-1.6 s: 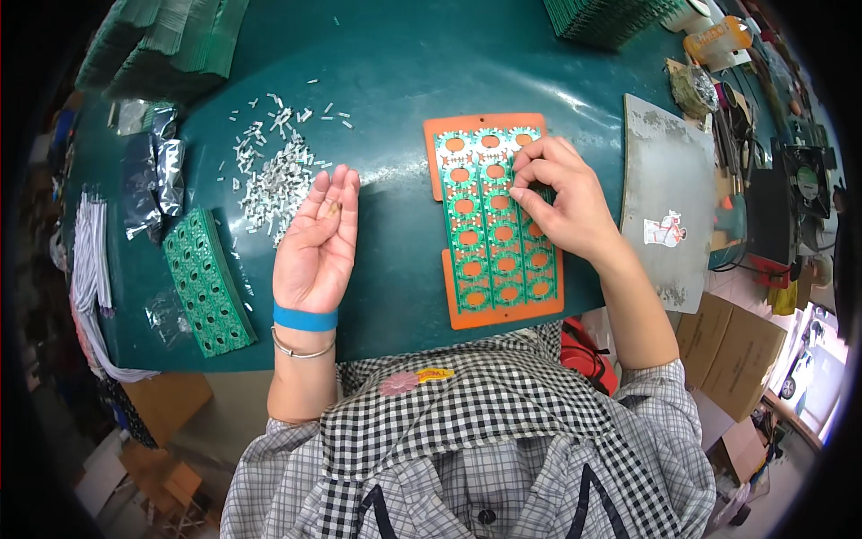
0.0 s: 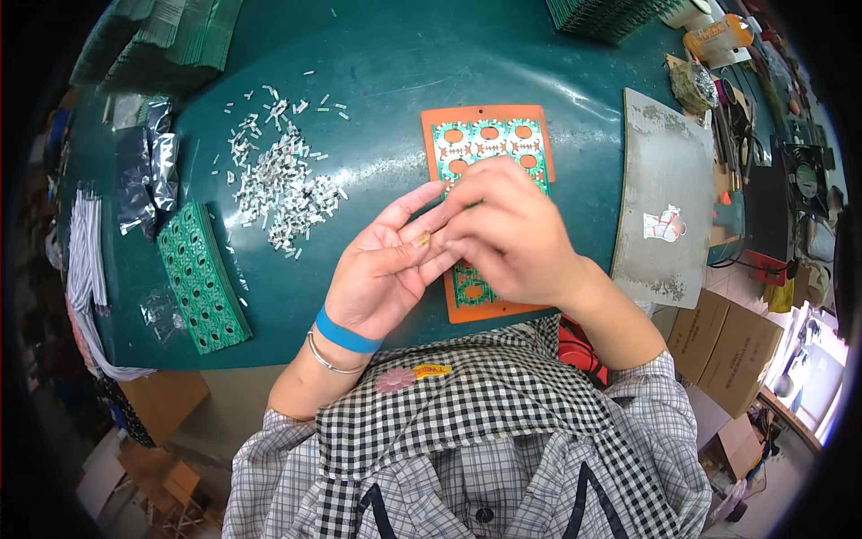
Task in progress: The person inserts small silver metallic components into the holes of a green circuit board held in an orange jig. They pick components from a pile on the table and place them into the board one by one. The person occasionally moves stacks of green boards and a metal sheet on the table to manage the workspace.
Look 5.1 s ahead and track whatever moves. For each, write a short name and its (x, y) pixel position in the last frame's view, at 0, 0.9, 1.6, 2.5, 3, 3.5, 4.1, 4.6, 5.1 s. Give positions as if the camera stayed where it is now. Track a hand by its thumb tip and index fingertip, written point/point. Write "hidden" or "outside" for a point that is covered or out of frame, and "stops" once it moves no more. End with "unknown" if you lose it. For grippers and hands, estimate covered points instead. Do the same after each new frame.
left hand: (422, 234)/(433, 184) (292, 193)/(288, 189) (371, 211)/(376, 197) (402, 234)/(411, 201) (347, 209)/(361, 198) (375, 226)/(388, 216) (447, 259)/(459, 253) (402, 235)/(415, 235) (402, 236)/(415, 238)
right hand: (461, 236)/(466, 229) (517, 212)/(522, 204) (472, 220)/(478, 210) (489, 216)/(497, 209) (521, 240)/(532, 238) (513, 248)/(520, 239) (475, 261)/(475, 258) (528, 277)/(534, 271) (523, 275)/(530, 269)

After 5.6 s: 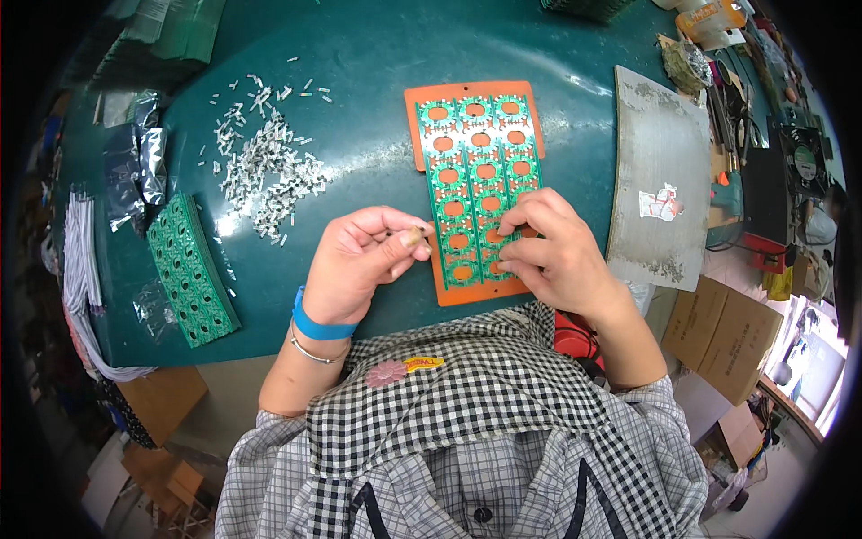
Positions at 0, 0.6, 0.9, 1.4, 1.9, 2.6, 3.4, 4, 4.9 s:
handful of small silver components: hidden hidden (366, 216) (370, 220) (375, 234) (370, 224) (364, 213) (357, 216) hidden
left hand: (410, 231)/(423, 228) (403, 200)/(430, 187) (355, 182)/(379, 171) (367, 183)/(386, 180) (382, 198)/(399, 195) (408, 203)/(423, 198) (365, 185)/(373, 154) (343, 182)/(375, 165) (423, 214)/(434, 170)
right hand: (511, 261)/(510, 248) (516, 131)/(524, 127) (518, 95)/(527, 96) (517, 94)/(523, 92) (517, 93)/(522, 90) (503, 116)/(502, 101) (543, 123)/(550, 120) (533, 127)/(542, 124) (478, 187)/(479, 171)

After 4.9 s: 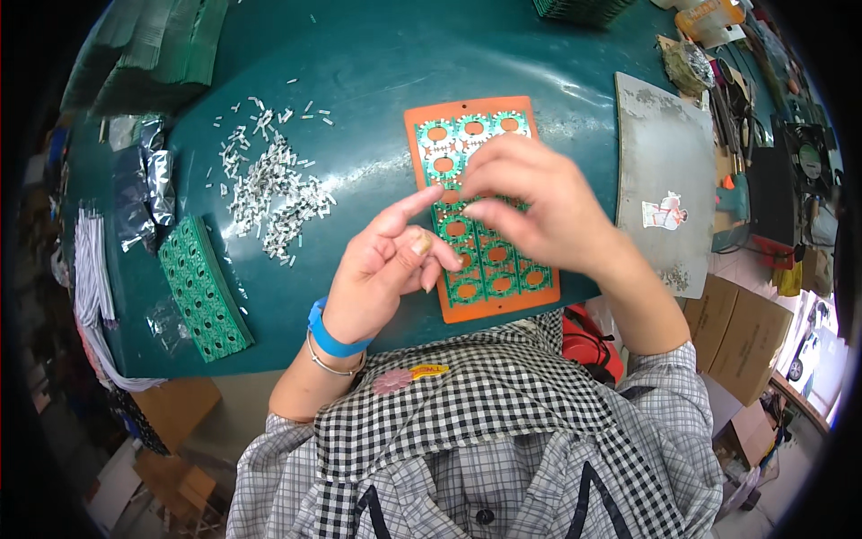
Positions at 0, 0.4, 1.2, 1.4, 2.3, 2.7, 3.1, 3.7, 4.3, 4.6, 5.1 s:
handful of small silver components: hidden hidden (365, 248) (373, 248) (412, 251) (365, 254) (354, 252) (373, 255) (392, 257) hidden hidden
left hand: (427, 237)/(437, 190) (403, 241)/(427, 189) (350, 210)/(375, 188) (359, 224)/(378, 213) (428, 244)/(445, 217) (360, 224)/(376, 195) (348, 224)/(363, 190) (367, 231)/(384, 203) (388, 240)/(397, 184) (392, 251)/(387, 180) (402, 242)/(416, 240)
right hand: (480, 208)/(481, 193) (501, 206)/(505, 197) (538, 172)/(542, 168) (533, 176)/(534, 168) (513, 214)/(518, 208) (543, 204)/(548, 199) (543, 205)/(546, 199) (535, 210)/(538, 202) (429, 244)/(429, 234) (412, 239)/(415, 234) (411, 231)/(420, 224)

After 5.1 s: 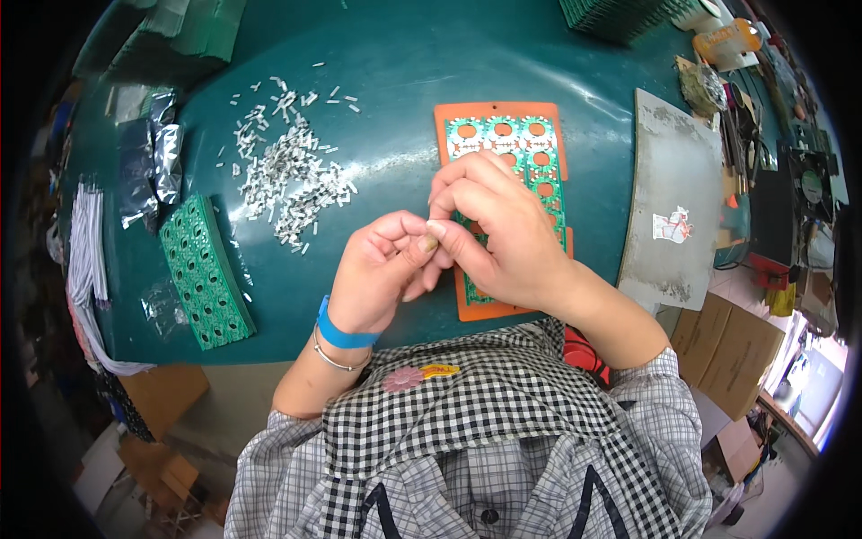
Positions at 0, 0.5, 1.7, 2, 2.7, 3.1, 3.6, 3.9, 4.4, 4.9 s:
left hand: (425, 236)/(438, 235) (417, 227)/(413, 224) (395, 200)/(396, 202) (396, 214)/(403, 211) (479, 264)/(494, 260) (335, 191)/(334, 176) (333, 192)/(332, 178) (335, 194)/(333, 179) (328, 202)/(326, 183) (365, 206)/(363, 183)
right hand: (437, 225)/(447, 219) (546, 225)/(554, 223) (561, 238)/(569, 234) (556, 241)/(562, 234) (510, 280)/(518, 267) (562, 266)/(573, 264) (562, 268)/(572, 265) (555, 270)/(566, 266) (663, 231)/(672, 212) (714, 257)/(713, 248)

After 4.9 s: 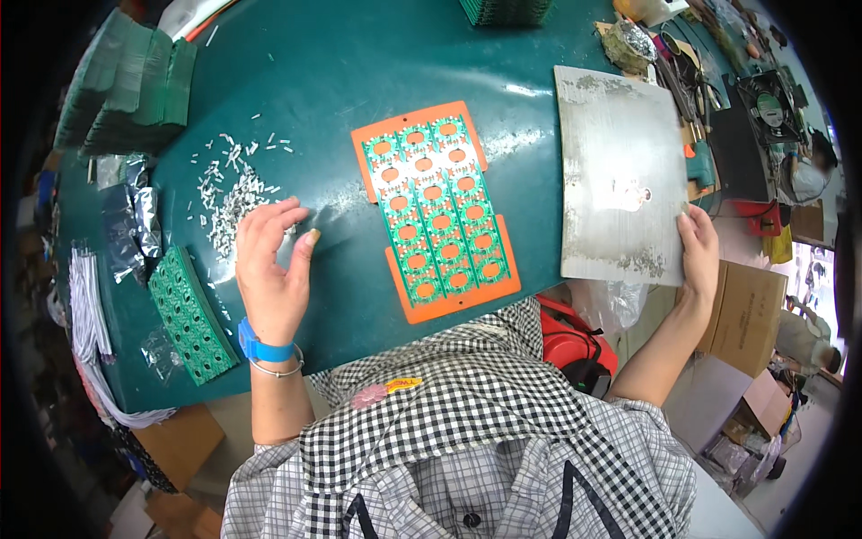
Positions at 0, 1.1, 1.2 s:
gray metal sheet with sticker: (624, 172) (427, 202) (427, 204)
left hand: (307, 232)/(301, 212) (371, 247)/(342, 202) (370, 247)/(341, 203)
right hand: (682, 214)/(680, 206) (514, 184)/(518, 151) (514, 184)/(518, 151)

